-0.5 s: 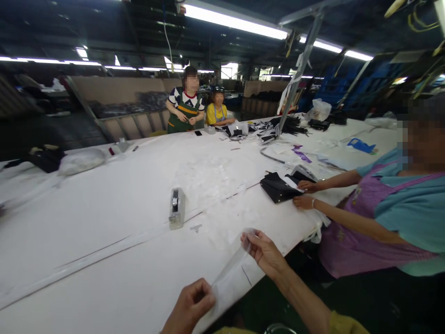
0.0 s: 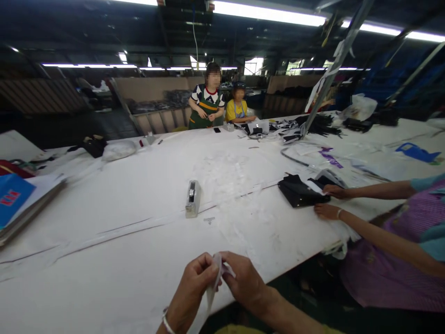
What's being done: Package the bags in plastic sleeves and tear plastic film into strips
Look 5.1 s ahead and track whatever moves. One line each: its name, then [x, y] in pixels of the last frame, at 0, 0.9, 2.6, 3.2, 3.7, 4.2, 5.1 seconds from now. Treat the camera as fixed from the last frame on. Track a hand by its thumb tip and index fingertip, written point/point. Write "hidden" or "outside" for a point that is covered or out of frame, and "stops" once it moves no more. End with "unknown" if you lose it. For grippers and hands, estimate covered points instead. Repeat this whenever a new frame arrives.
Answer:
bunch of translucent plastic film strips: [215, 276] [182, 271] [151, 240] [191, 286] hidden hidden [173, 281]
left hand: [218, 262]/[216, 273] [188, 260]/[187, 255] [156, 240]/[155, 243] [179, 286]/[175, 291] unknown
right hand: [223, 273]/[213, 262] [180, 259]/[185, 242] [250, 264]/[252, 265] [211, 276]/[212, 287] [246, 260]/[247, 256] [240, 248]/[240, 249] [167, 301]/[195, 253]

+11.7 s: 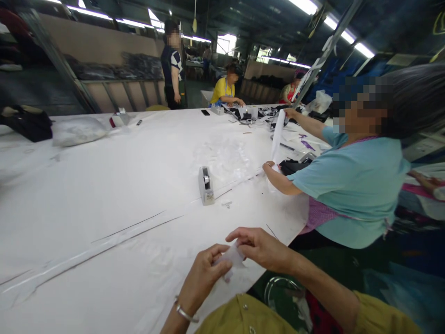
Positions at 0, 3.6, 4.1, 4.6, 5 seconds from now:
bunch of translucent plastic film strips: [233, 257] [210, 267] [215, 237] [189, 246] [214, 239]
right hand: [242, 251]/[228, 244] [197, 234]/[197, 232] [231, 190]/[233, 188] [218, 209]/[220, 206] [224, 218]/[218, 216]

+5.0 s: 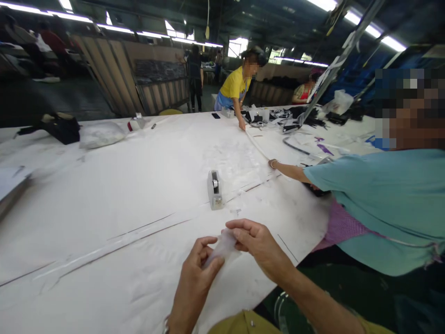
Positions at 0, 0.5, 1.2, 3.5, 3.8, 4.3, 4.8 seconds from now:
bunch of translucent plastic film strips: [222, 249] [222, 254] [224, 252] [236, 229] [238, 241] [213, 247] [208, 255]
left hand: [220, 256]/[214, 243] [226, 258]/[224, 259] [225, 257]/[223, 267] [232, 239]/[232, 248] [232, 255]/[229, 266] [185, 269]/[181, 277] [170, 278]/[169, 279]
right hand: [232, 228]/[226, 225] [229, 248]/[226, 237] [233, 252]/[231, 233] [239, 217]/[241, 220] [241, 216]/[242, 221] [272, 231]/[261, 218] [266, 208]/[262, 211]

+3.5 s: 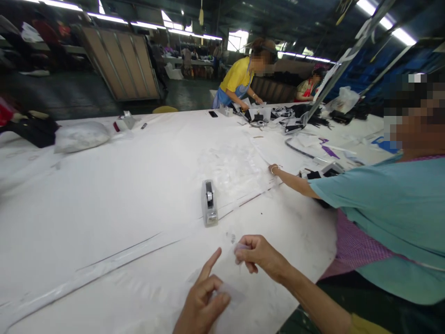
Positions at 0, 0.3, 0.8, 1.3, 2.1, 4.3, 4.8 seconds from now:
bunch of translucent plastic film strips: [233, 274] [235, 300] [199, 313] [193, 324] [187, 311] [220, 271] [208, 288]
left hand: [228, 294]/[227, 303] [226, 322]/outside outside outside [188, 311]/[193, 303] unknown
right hand: [237, 255]/[239, 257] [240, 263]/[241, 264] [287, 314]/[269, 285] [277, 271]/[269, 266] [187, 308]/[197, 314] [231, 222]/[224, 223] [253, 226]/[246, 219]

